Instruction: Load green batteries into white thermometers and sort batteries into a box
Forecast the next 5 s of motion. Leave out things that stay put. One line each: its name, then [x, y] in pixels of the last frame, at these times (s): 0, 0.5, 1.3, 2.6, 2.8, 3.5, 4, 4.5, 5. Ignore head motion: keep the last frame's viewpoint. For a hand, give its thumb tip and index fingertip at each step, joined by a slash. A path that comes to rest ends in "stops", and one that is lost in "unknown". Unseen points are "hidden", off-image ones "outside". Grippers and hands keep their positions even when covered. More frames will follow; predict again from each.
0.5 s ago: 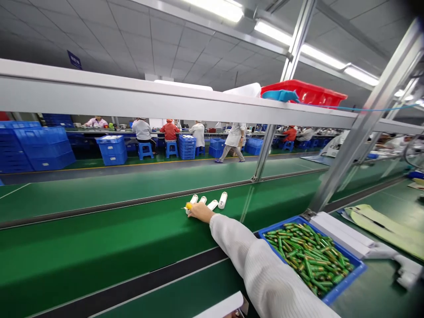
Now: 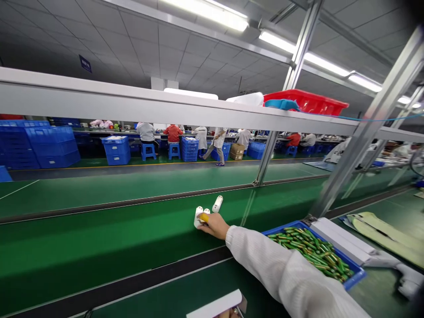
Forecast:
yellow utility knife: [204, 217] [236, 238] [207, 248] outside outside [271, 311] [327, 265] [306, 269] [296, 289]
white thermometer: [198, 216] [224, 245] [224, 251] stops
white thermometer: [206, 215] [235, 247] stops
white thermometer: [242, 227] [245, 247] stops
white thermometer: [217, 204] [217, 204] [202, 250] [209, 259] stops
pair of green batteries: hidden hidden hidden [240, 305] [243, 308] outside hidden hidden hidden
right hand: [199, 227]/[199, 220] [230, 251]/[231, 242] [207, 256]/[204, 253] outside outside [265, 317]/outside [298, 261]/[297, 254] [290, 266]/[288, 253] [280, 289]/[276, 276]

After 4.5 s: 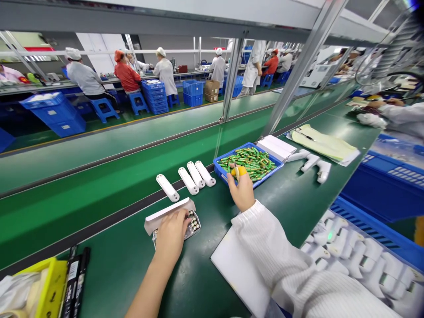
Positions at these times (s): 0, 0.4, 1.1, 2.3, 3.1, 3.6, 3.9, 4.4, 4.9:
yellow utility knife: [239, 172] [224, 185] [200, 211] [210, 196] [241, 172] [208, 202] [198, 215] [202, 212] [222, 193]
pair of green batteries: hidden hidden [187, 206] [196, 211] hidden hidden hidden hidden hidden
left hand: [188, 217]/[189, 217] [189, 217]/[190, 217] [183, 207]/[182, 202] [188, 215]/[190, 210] [196, 223]/[198, 219] [186, 209]/[184, 203] [186, 210]/[183, 204] [191, 215]/[184, 210] [191, 216]/[187, 211]
right hand: [229, 173]/[229, 166] [214, 189]/[211, 182] [193, 212]/[198, 223] [197, 203]/[202, 202] [231, 174]/[232, 166] [201, 206]/[207, 216] [190, 218]/[196, 227] [194, 215]/[200, 225] [206, 197]/[210, 208]

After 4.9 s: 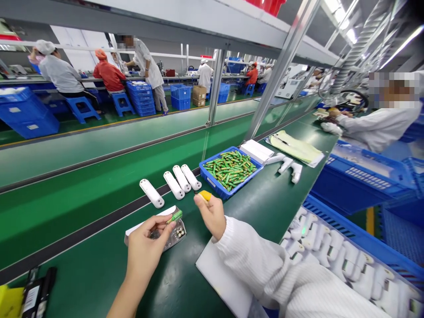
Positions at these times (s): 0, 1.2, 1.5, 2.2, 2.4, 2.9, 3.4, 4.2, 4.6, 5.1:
yellow utility knife: [206, 196] [215, 180] [195, 202] [183, 222] [182, 222] [187, 215] [189, 213] [194, 203] [230, 173] [222, 181]
left hand: [174, 222]/[171, 217] [179, 233]/[181, 229] [179, 230]/[183, 228] [170, 217]/[166, 210] [168, 217]/[165, 210] [175, 220]/[170, 216] [171, 223]/[168, 219] [168, 219]/[172, 215] [169, 230]/[179, 230] [181, 236]/[185, 235]
right hand: [190, 201]/[195, 212] [207, 183]/[205, 176] [187, 207]/[183, 201] [174, 224]/[180, 235] [174, 224]/[182, 236] [178, 215]/[185, 226] [178, 215]/[188, 226] [183, 204]/[187, 207] [225, 173]/[224, 170] [213, 181]/[213, 176]

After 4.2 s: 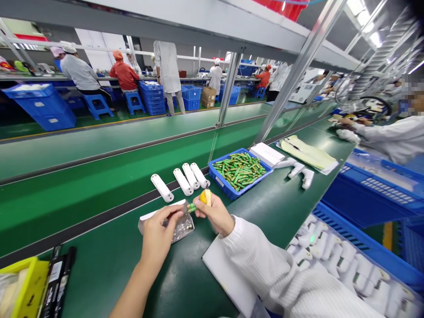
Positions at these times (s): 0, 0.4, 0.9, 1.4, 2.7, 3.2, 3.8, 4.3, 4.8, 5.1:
yellow utility knife: [205, 199] [241, 173] [233, 180] [200, 204] [204, 200] [244, 173] [240, 180] [197, 217] [199, 206] [202, 224]
left hand: [181, 211]/[184, 208] [180, 222]/[188, 224] [190, 230]/[193, 229] [183, 208]/[179, 203] [186, 217]/[187, 213] [181, 219]/[187, 217] [182, 221]/[183, 221] [155, 232]/[158, 229] [168, 225]/[167, 225] [176, 224]/[176, 224]
right hand: [195, 198]/[198, 202] [235, 173]/[234, 170] [224, 179]/[224, 175] [196, 207]/[194, 216] [190, 207]/[192, 211] [237, 176]/[237, 169] [230, 180]/[229, 172] [189, 227]/[197, 233] [194, 217]/[198, 227] [202, 238]/[203, 233]

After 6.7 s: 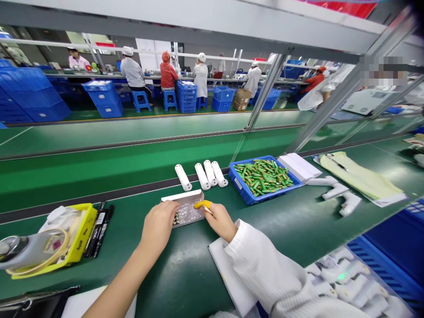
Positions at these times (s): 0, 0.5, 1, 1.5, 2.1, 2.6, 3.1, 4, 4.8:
yellow utility knife: [203, 205] [210, 199] [205, 207] [199, 218] [209, 205] [253, 185] [263, 184] [202, 215] [202, 219]
pair of green batteries: hidden hidden [176, 206] [191, 211] [197, 219] hidden hidden hidden hidden
pair of green batteries: hidden hidden hidden hidden hidden hidden hidden [181, 209] [192, 214]
left hand: [177, 208]/[182, 208] [172, 211]/[174, 210] [176, 206]/[175, 202] [189, 213]/[186, 207] [195, 225]/[196, 220] [170, 212]/[170, 207] [170, 210]/[174, 207] [179, 206]/[176, 204] [189, 221]/[188, 214]
right hand: [202, 208]/[196, 210] [208, 202]/[205, 209] unknown

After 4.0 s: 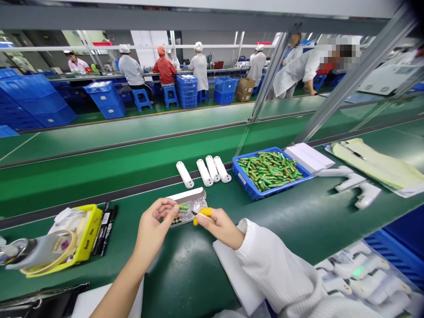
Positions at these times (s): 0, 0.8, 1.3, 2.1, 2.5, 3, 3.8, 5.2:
yellow utility knife: [203, 214] [204, 217] [212, 204] [278, 173] [278, 178] [197, 220] [208, 205] [254, 172]
pair of green batteries: [182, 208] [193, 213] [201, 219] hidden hidden hidden hidden hidden
pair of green batteries: hidden hidden hidden hidden hidden [185, 209] [194, 218] hidden
left hand: [178, 206]/[177, 204] [190, 220]/[189, 213] [198, 222]/[201, 220] [175, 210]/[179, 207] [177, 214]/[181, 214] [180, 207]/[179, 202] [194, 225]/[192, 220] [177, 215]/[178, 215]
right hand: [199, 215]/[196, 224] [198, 217]/[200, 231] [199, 213]/[202, 215] [267, 174]/[269, 173] [263, 176]/[260, 176] [192, 222]/[193, 234] [202, 206]/[203, 211] [246, 173]/[245, 167]

